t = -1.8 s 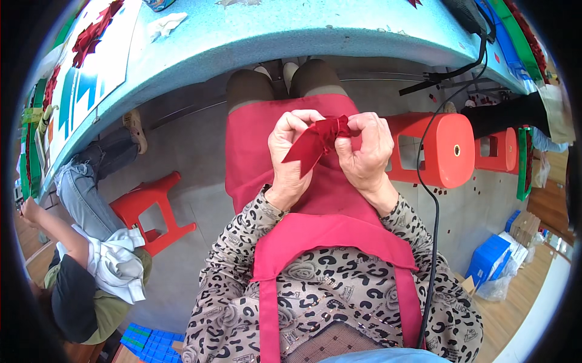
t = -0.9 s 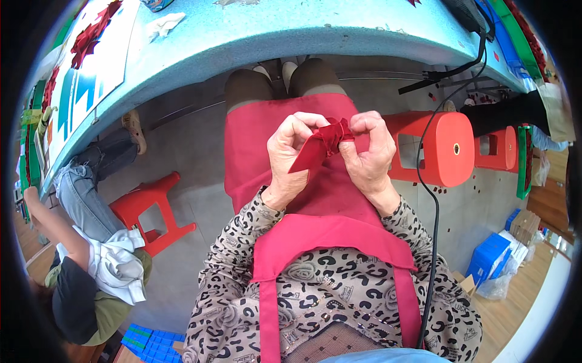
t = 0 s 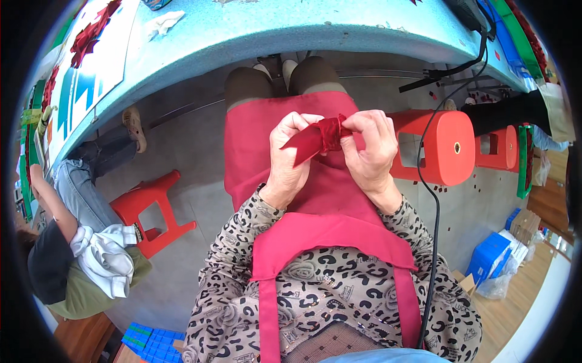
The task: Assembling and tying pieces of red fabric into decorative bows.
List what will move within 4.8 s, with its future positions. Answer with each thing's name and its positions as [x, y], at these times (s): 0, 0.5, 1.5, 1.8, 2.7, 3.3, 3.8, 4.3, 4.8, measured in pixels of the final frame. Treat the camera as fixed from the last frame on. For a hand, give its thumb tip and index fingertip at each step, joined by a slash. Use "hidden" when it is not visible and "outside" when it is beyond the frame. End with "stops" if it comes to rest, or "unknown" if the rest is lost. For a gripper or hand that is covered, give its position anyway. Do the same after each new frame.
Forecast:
red velvet ribbon bow: [326, 135] [328, 140] [326, 152] [325, 145] [327, 138] [333, 134] [346, 130] [344, 131] [377, 138]
left hand: [318, 130]/[308, 132] [320, 136]/[306, 137] [319, 148]/[305, 146] [316, 139]/[306, 139] [308, 133]/[314, 124] [326, 148]/[322, 143] [332, 138]/[331, 132] [331, 141]/[333, 135] [363, 154]/[364, 143]
right hand: [347, 131]/[350, 118] [339, 132]/[354, 121] [336, 147]/[330, 131] [335, 142]/[338, 129] [341, 134]/[343, 121] [356, 134]/[349, 108] [355, 120]/[368, 107] [351, 124]/[363, 115] [386, 124]/[400, 126]

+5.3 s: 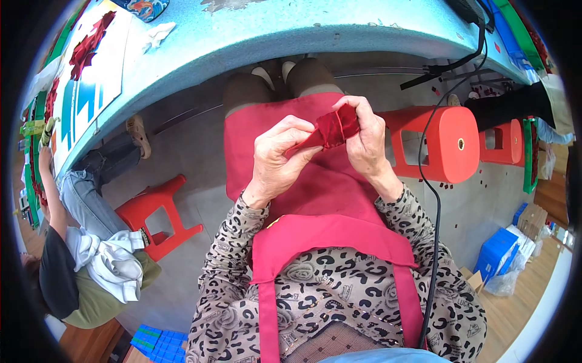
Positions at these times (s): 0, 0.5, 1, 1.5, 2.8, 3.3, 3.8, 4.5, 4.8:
red velvet ribbon bow: [332, 129] [320, 121] [332, 118] [346, 120] [325, 138] [326, 138] [314, 132] [309, 124] [305, 124]
left hand: [318, 148]/[317, 136] [309, 129]/[307, 125] [317, 126]/[313, 124] [330, 133]/[325, 128] [309, 150]/[304, 149] [310, 148]/[305, 147] [300, 143]/[295, 140] [288, 126]/[285, 120] [290, 132]/[284, 132]
right hand: [340, 120]/[336, 107] [330, 109]/[339, 102] [337, 108]/[344, 109] [345, 106]/[355, 108] [323, 127]/[331, 121] [324, 126]/[331, 120] [318, 121]/[330, 122] [313, 115]/[323, 114] [312, 114]/[317, 107]

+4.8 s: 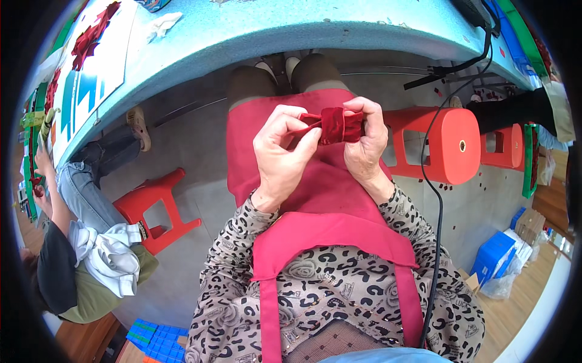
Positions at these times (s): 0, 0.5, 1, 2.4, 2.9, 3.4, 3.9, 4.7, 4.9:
red velvet ribbon bow: [334, 125] [330, 131] [330, 134] [308, 164] [310, 146] [305, 131] [299, 129] [280, 131] [256, 137]
left hand: [317, 132]/[311, 132] [312, 132]/[304, 136] [311, 133]/[307, 138] [290, 168]/[287, 169] [290, 145]/[284, 150] [286, 129]/[280, 132] [282, 126]/[278, 127] [260, 152]/[254, 158] [230, 163]/[225, 160]
right hand: [340, 114]/[346, 107] [332, 127]/[330, 118] [332, 135]/[324, 123] [308, 162]/[311, 156] [316, 137]/[311, 134] [318, 125]/[305, 121] [313, 116]/[300, 114] [289, 125]/[280, 117] [272, 128]/[263, 119]

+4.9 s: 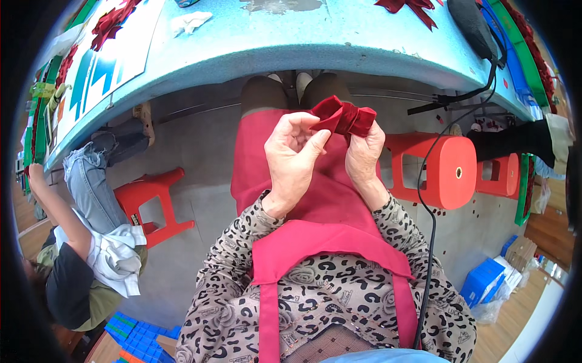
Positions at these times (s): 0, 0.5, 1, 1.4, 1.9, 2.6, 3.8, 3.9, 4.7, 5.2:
red velvet ribbon bow: [344, 119] [292, 144] [270, 156] [276, 152] [280, 150] [283, 146] [309, 148] [317, 144] [335, 134] [310, 142]
left hand: [327, 132]/[323, 129] [255, 152]/[255, 147] [246, 159]/[250, 154] [251, 153]/[256, 149] [255, 151]/[260, 147] [258, 149]/[263, 145] [284, 145]/[287, 134] [295, 143]/[299, 127] [304, 132]/[321, 116] [295, 136]/[300, 122]
right hand: [350, 117]/[344, 110] [297, 135]/[289, 136] [279, 149]/[270, 153] [285, 144]/[274, 149] [289, 139]/[279, 144] [297, 141]/[283, 141] [315, 144]/[307, 135] [322, 141]/[313, 131] [332, 135]/[326, 129] [309, 137]/[304, 134]

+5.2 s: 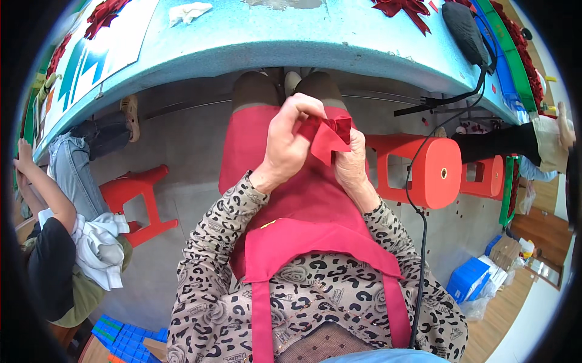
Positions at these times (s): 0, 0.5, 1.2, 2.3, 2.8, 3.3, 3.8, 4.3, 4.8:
red velvet ribbon bow: [327, 134] [316, 133] [323, 133] [360, 133] [308, 141] [270, 160] [280, 158] [285, 145] [292, 146]
left hand: [312, 127]/[321, 112] [311, 127]/[309, 108] [311, 125]/[315, 107] [357, 128]/[364, 111] [314, 142]/[329, 129] [275, 158]/[284, 153] [274, 153]/[286, 147] [280, 139]/[289, 133] [287, 137]/[295, 133]
right hand: [326, 129]/[320, 126] [315, 134]/[309, 131] [326, 127]/[328, 123] [358, 132]/[370, 118] [322, 155]/[310, 151] [279, 169]/[259, 164] [283, 169]/[273, 163] [289, 158]/[279, 147] [292, 149]/[286, 139]

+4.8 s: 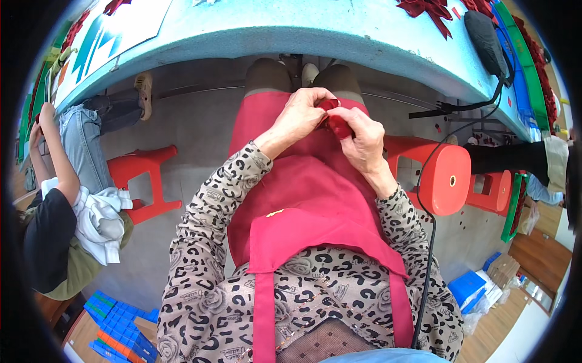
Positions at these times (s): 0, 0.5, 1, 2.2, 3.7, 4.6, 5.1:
red velvet ribbon bow: [335, 120] [367, 113] [370, 125] [376, 107] [392, 104] [452, 84] [443, 74]
left hand: [328, 111]/[336, 108] [362, 105]/[365, 91] [362, 113]/[368, 106] [356, 98]/[361, 93] [383, 111]/[388, 89] [455, 77]/[446, 61] [438, 62]/[431, 52]
right hand: [337, 122]/[333, 109] [379, 107]/[371, 98] [377, 120]/[373, 113] [387, 102]/[385, 99] [403, 102]/[406, 99] [459, 85]/[465, 82] [451, 80]/[463, 67]

